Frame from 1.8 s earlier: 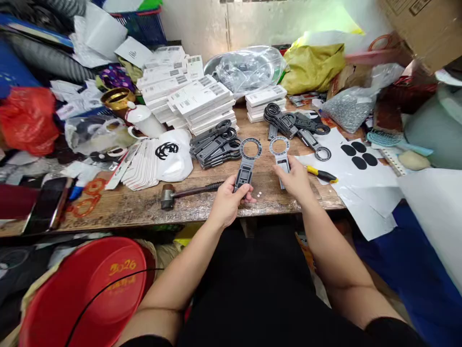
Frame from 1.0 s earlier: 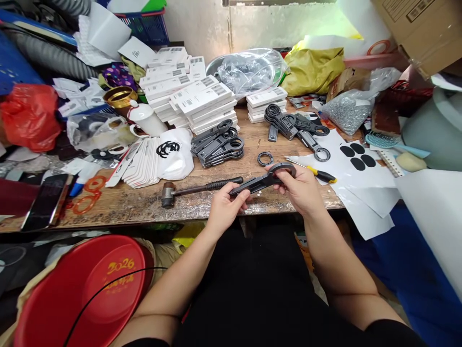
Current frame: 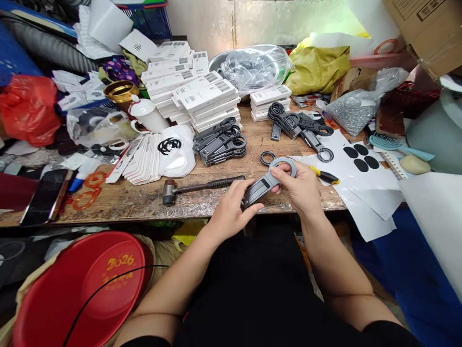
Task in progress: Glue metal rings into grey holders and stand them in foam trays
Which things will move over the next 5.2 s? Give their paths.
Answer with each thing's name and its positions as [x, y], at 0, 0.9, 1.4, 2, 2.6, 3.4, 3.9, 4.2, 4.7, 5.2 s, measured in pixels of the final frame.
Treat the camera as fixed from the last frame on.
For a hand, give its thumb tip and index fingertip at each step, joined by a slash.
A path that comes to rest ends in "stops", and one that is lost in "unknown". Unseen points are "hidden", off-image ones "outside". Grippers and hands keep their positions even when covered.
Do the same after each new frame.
grey ring holder: [267, 182] [247, 172] [256, 175] [238, 175] [254, 176] [253, 176] [254, 170] [262, 174] [231, 166] [225, 166]
left hand: [261, 203]/[256, 184] [247, 172]/[253, 180] [256, 189]/[262, 184] [242, 171]/[243, 177] [257, 191]/[257, 189] [263, 197]/[264, 188] [263, 193]/[262, 187] [265, 197]/[266, 194] [226, 172]/[220, 173] [212, 168]/[212, 170]
right hand: [269, 168]/[275, 173] [253, 214]/[240, 204] [259, 196]/[256, 184] [239, 231]/[224, 227] [253, 215]/[242, 210] [267, 182]/[270, 181] [267, 175]/[266, 164] [265, 176]/[265, 173] [259, 174]/[259, 170] [278, 147]/[279, 143]

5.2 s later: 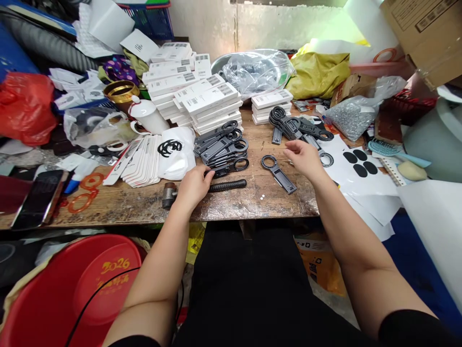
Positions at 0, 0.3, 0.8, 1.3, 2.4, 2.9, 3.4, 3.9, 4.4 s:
grey ring holder: [279, 174] [275, 168] [269, 183] [273, 195] [241, 205] [274, 195] [272, 188] [262, 182] [265, 184]
left hand: [213, 171]/[212, 172] [212, 172]/[216, 171] [263, 197]/[260, 198] [251, 191]/[258, 205] [250, 182]/[240, 186] [255, 208]/[255, 202] [258, 201]/[255, 186] [254, 185]/[255, 194] [262, 188]/[262, 192]
right hand: [280, 151]/[281, 147] [273, 176]/[275, 162] [270, 183]/[265, 169] [287, 176]/[284, 178] [239, 249]/[234, 229] [296, 169]/[286, 176] [294, 166]/[279, 176] [255, 203]/[250, 183] [257, 205]/[252, 195]

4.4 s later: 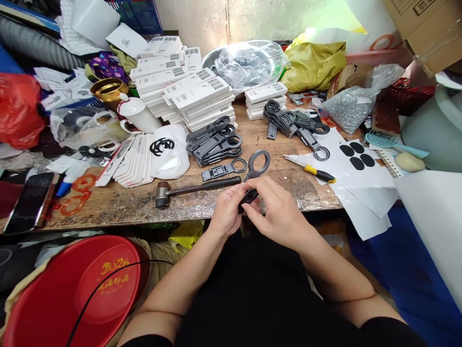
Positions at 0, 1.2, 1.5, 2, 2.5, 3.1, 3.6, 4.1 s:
grey ring holder: [250, 180] [263, 181] [246, 205] [230, 210] [227, 212] stops
yellow and black screwdriver: [316, 173] [316, 173] [311, 177] [289, 202] [281, 207] [283, 217] [282, 214] [284, 210]
left hand: [253, 184]/[255, 189] [250, 193]/[250, 188] [236, 193]/[233, 195] [231, 181]/[234, 189] [231, 189]/[231, 192] [233, 204]/[235, 203] [234, 196]/[232, 199] [232, 188]/[230, 193]
right hand: [249, 202]/[244, 192] [283, 190]/[282, 188] [311, 180]/[309, 172] [292, 203]/[287, 194] [283, 210]/[276, 203] [279, 227]/[266, 210] [279, 223]/[265, 201] [280, 219]/[267, 198]

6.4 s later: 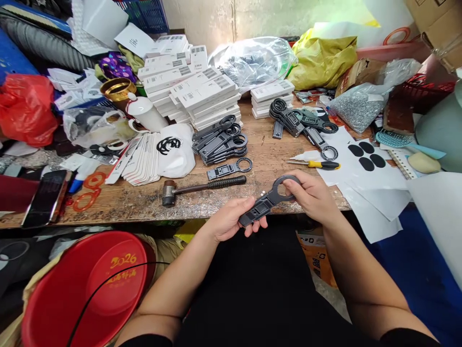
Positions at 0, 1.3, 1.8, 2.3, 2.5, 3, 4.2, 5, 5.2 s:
grey ring holder: [266, 202] [251, 183] [242, 179] [248, 179] [248, 182] [238, 168] [229, 169] stops
small white glue bottle: [309, 157] [309, 157] [309, 157] [309, 157] [309, 157] [309, 157] [297, 136] [284, 150] [289, 150]
left hand: [255, 194]/[266, 211] [252, 189]/[256, 193] [248, 173]/[253, 178] [250, 179]/[251, 183] [250, 193]/[257, 180] [235, 180]/[242, 166] [219, 174]/[221, 168] [218, 173]/[220, 172] [218, 173]/[220, 172]
right hand: [285, 178]/[278, 182] [253, 204]/[248, 194] [253, 229]/[240, 230] [252, 218]/[241, 217] [259, 189]/[266, 175] [253, 186]/[255, 176] [300, 142]/[289, 136] [288, 148]/[284, 146] [290, 149]/[290, 148]

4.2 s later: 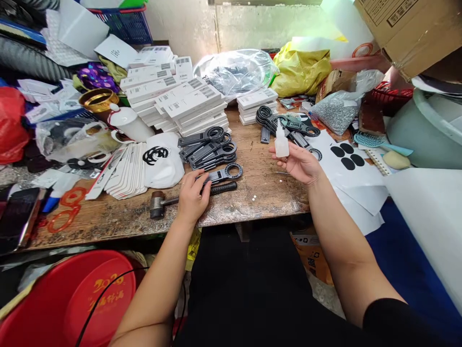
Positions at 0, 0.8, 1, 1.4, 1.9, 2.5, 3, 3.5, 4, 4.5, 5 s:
small white glue bottle: [282, 143] [270, 156] [274, 156] [282, 155] [283, 154] [286, 161] stops
grey ring holder: hidden hidden hidden hidden [272, 124] [272, 124] [279, 108] [249, 196] [253, 196] [248, 217] [262, 195]
left hand: [209, 182]/[211, 176] [208, 181]/[211, 180] [208, 181]/[211, 180] [208, 181]/[211, 180] [208, 181]/[210, 180] [206, 181]/[209, 180] [212, 185]/[214, 180] [250, 208]/[251, 209] [247, 204]/[240, 204] [245, 198]/[240, 199] [256, 213]/[250, 193]
right hand: [286, 148]/[275, 142] [274, 153]/[272, 152] [277, 154]/[278, 153] [283, 149]/[287, 152] [289, 147]/[290, 151] [278, 138]/[283, 127] [270, 136]/[280, 128] [256, 198]/[256, 182] [261, 191]/[261, 184] [247, 229]/[243, 217] [264, 183]/[267, 193]

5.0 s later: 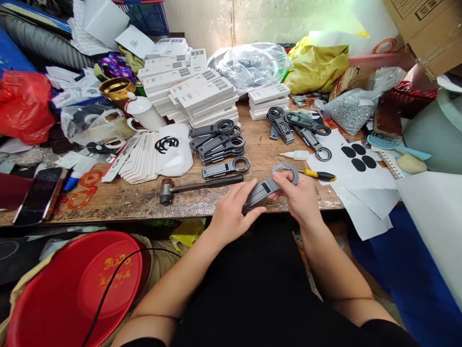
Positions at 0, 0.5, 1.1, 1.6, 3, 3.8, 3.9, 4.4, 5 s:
grey ring holder: [270, 186] [245, 179] [245, 178] [254, 180] [243, 189] [229, 165] stops
grey ring holder: [281, 124] [281, 124] [281, 124] [281, 124] [281, 124] [282, 123] [280, 117] [265, 142] [265, 184]
grey ring holder: hidden hidden hidden hidden hidden hidden [275, 118] [258, 147] [260, 149]
left hand: [262, 205]/[256, 185] [247, 181]/[250, 187] [251, 173]/[249, 185] [251, 180]/[253, 185] [228, 200]/[232, 186] [222, 180]/[224, 173] [227, 180]/[229, 172] [267, 184]/[261, 172] [263, 196]/[257, 198]
right hand: [272, 175]/[274, 186] [245, 199]/[240, 179] [251, 216]/[240, 211] [256, 204]/[244, 199] [262, 184]/[263, 181] [280, 133]/[286, 131] [275, 132]/[281, 133] [259, 158]/[266, 154] [270, 176]/[266, 173]

